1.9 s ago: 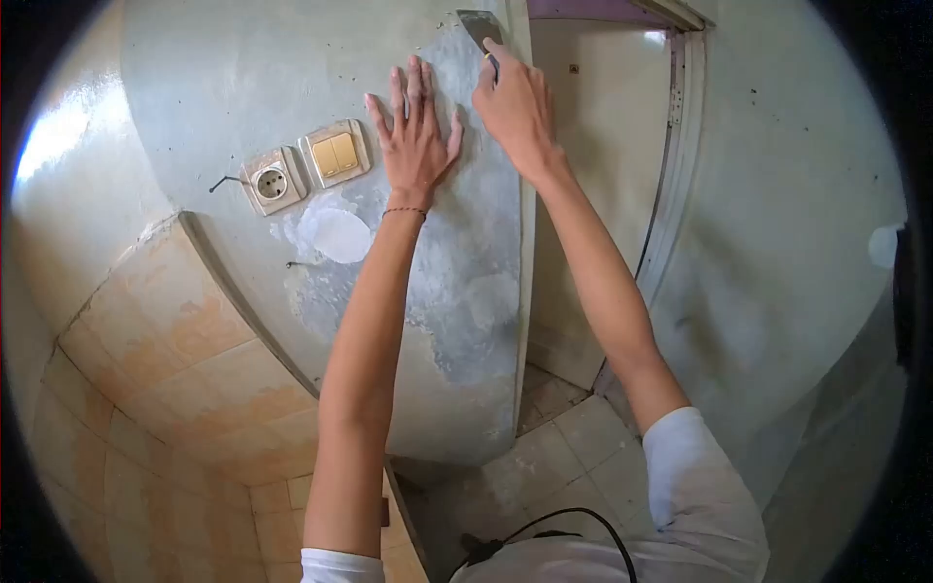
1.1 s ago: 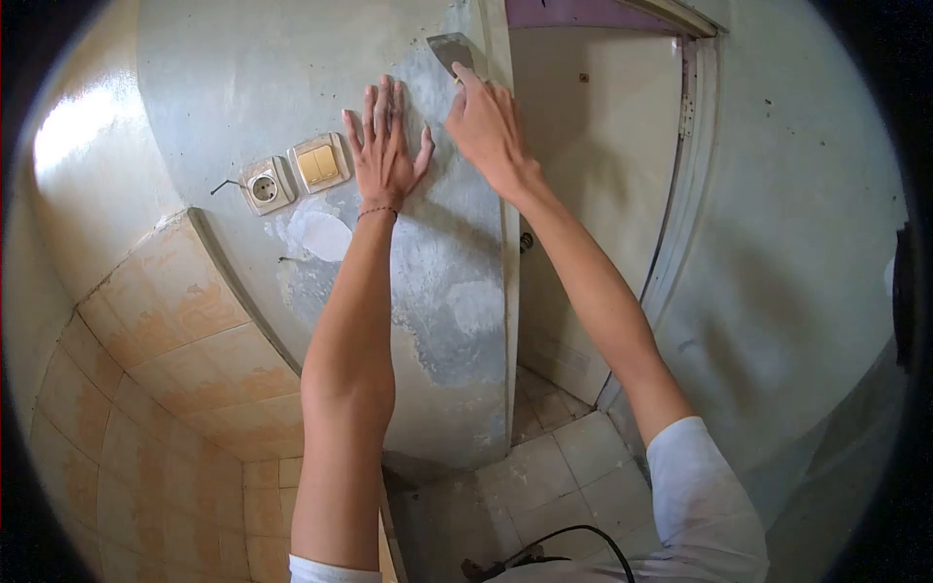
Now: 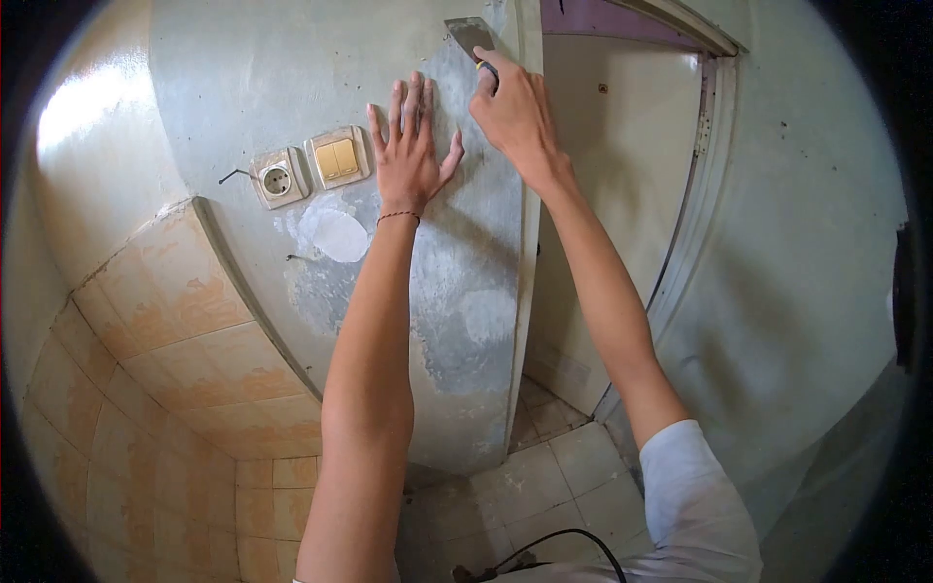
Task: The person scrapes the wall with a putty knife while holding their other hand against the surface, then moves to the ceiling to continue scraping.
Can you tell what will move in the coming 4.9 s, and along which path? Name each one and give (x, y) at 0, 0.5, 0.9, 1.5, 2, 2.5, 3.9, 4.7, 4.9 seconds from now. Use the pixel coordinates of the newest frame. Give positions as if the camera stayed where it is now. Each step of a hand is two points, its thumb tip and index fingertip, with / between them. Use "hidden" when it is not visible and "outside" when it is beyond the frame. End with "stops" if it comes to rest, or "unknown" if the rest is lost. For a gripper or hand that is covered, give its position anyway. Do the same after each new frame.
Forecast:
metal putty knife: (475, 45) (481, 43) (474, 43) (475, 33) (471, 45) (471, 28) (483, 19) (500, 19) (506, 8)
right hand: (487, 79)/(482, 58) (492, 78)/(486, 60) (487, 72)/(482, 53) (485, 65)/(481, 46) (484, 68)/(481, 52) (482, 61)/(479, 45) (500, 39)/(494, 24) (512, 42)/(509, 26) (519, 31)/(514, 18)

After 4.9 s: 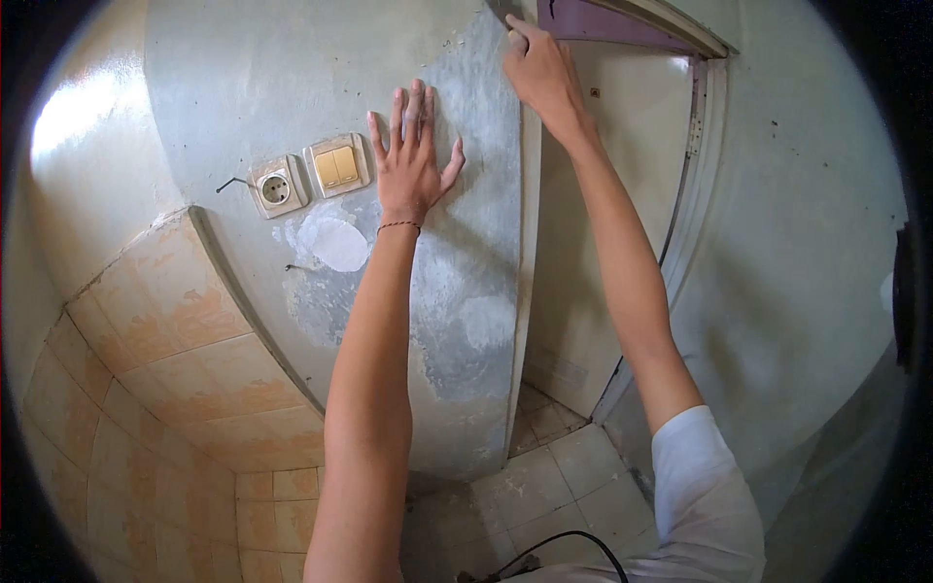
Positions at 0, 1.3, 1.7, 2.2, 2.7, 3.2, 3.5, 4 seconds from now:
metal putty knife: (507, 15) (516, 9) (508, 26) (501, 33) (505, 41) (516, 18) (510, 23) (509, 25)
right hand: (521, 38)/(514, 25) (524, 28)/(520, 11) (526, 48)/(518, 33) (510, 52)/(505, 43) (517, 63)/(510, 48) (524, 33)/(522, 20) (515, 45)/(512, 32) (515, 57)/(515, 51)

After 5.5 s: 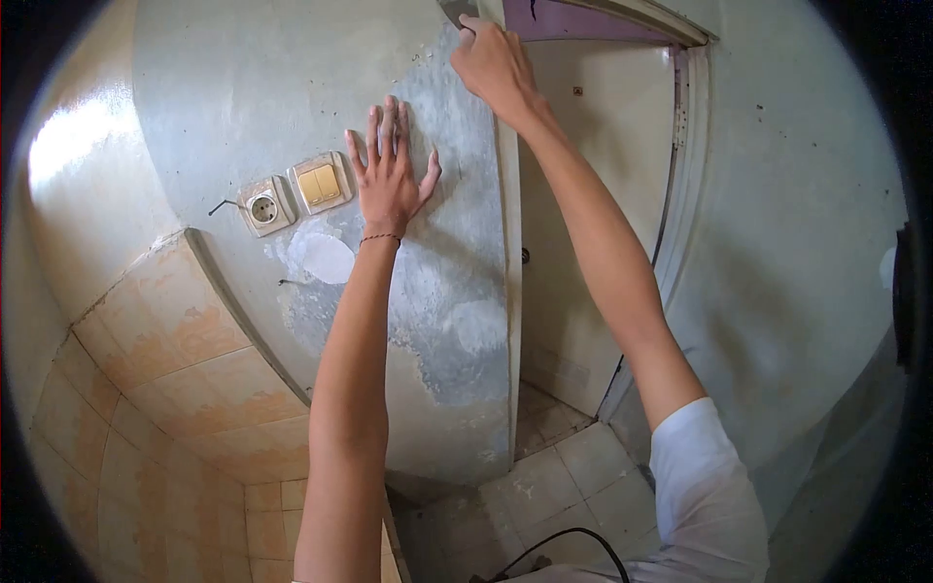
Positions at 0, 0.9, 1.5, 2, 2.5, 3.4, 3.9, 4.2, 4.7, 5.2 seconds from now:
metal putty knife: (461, 15) (460, 33) (452, 14) (446, 17) (460, 1) (462, 86) (449, 64) (445, 56) (433, 69) (421, 54)
right hand: (466, 40)/(464, 27) (472, 60)/(470, 40) (457, 38)/(456, 16) (451, 49)/(451, 27) (459, 23)/(462, 5) (470, 120)/(465, 101) (456, 99)/(456, 77) (448, 92)/(450, 69) (439, 95)/(437, 76) (428, 80)/(427, 62)

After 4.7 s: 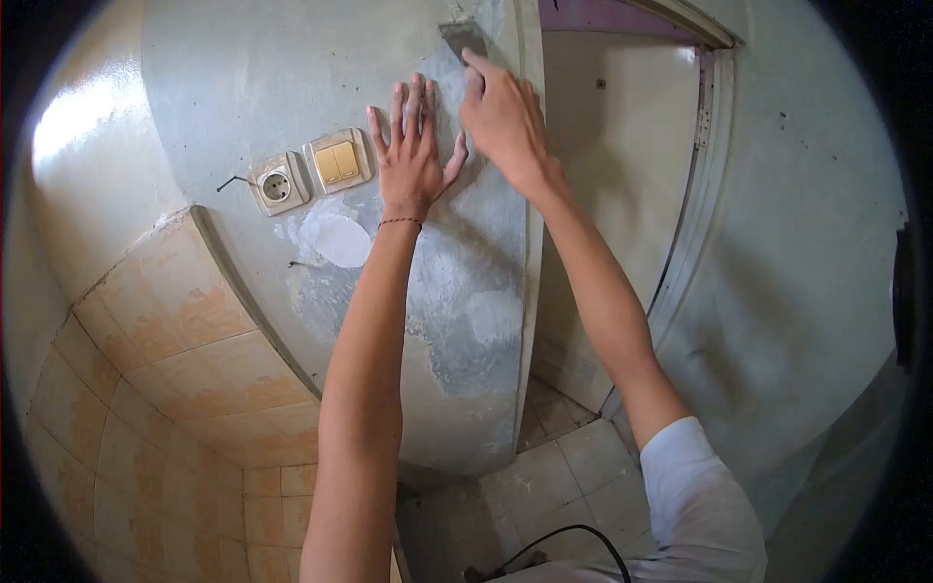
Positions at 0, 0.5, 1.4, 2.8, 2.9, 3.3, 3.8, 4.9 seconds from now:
metal putty knife: (466, 47) (454, 30) (472, 14) (477, 28) (474, 19) (462, 5) outside (471, 1)
right hand: (472, 74)/(469, 55) (461, 58)/(460, 40) (479, 35)/(472, 20) (486, 53)/(483, 39) (479, 48)/(476, 34) (464, 30)/(462, 14) (452, 21)/(448, 11) (481, 19)/(478, 9)

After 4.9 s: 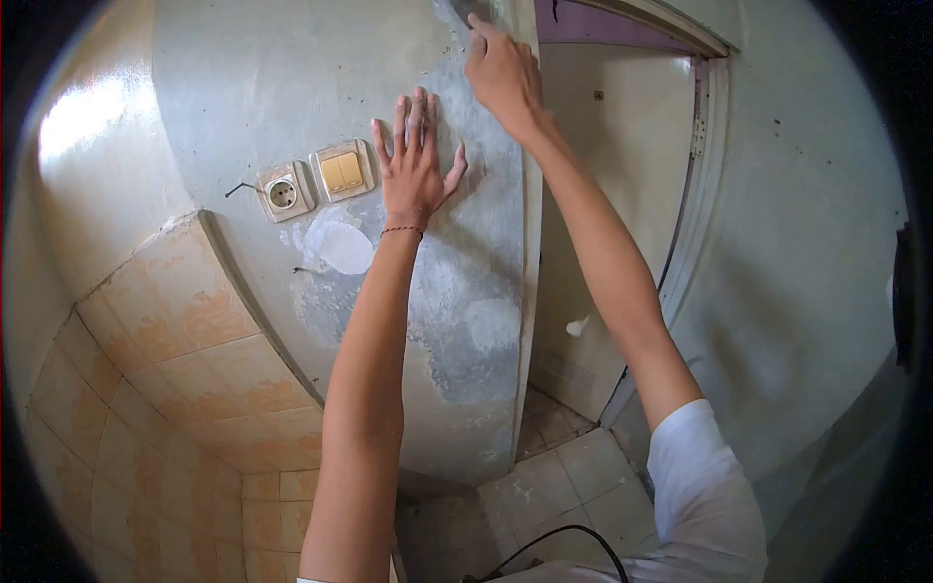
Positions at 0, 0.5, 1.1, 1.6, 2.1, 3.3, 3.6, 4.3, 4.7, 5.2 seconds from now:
metal putty knife: (471, 17) (462, 7) (460, 10) (459, 0) (492, 11) (499, 73) (487, 103) (462, 69) (478, 81) (468, 64)
right hand: (480, 35)/(477, 25) (463, 27)/(462, 8) (461, 38)/(461, 22) (454, 21)/(456, 9) (494, 26)/(491, 9) (500, 99)/(509, 93) (500, 120)/(501, 141) (504, 96)/(510, 120) (508, 99)/(514, 123) (494, 85)/(501, 106)

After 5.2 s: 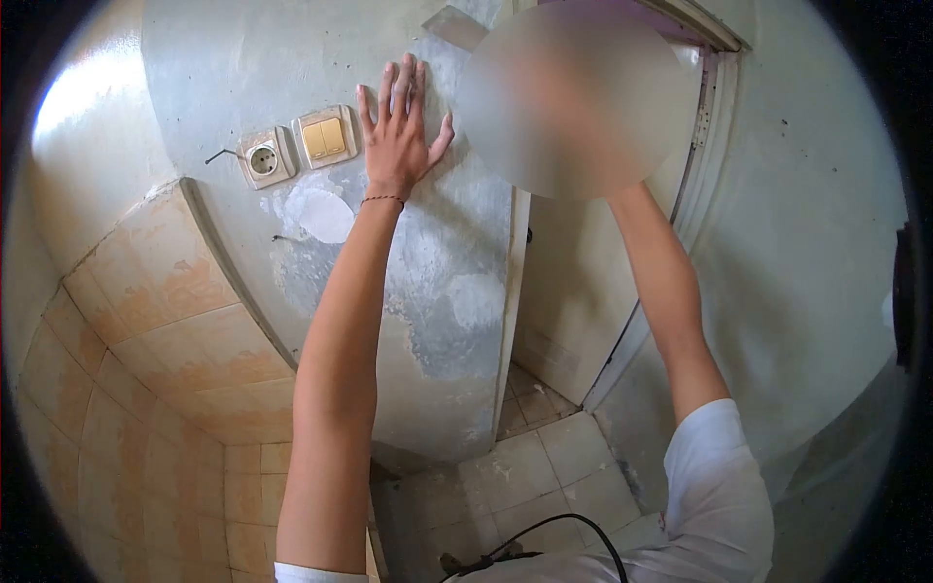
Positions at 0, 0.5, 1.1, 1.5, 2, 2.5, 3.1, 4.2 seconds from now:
metal putty knife: (461, 31) outside outside (501, 1) (456, 5) outside outside hidden
right hand: (486, 52)/(493, 75) (543, 6)/(551, 12) outside/(550, 3) (535, 0)/(541, 7) outside/(537, 13) outside/(551, 4) outside unknown

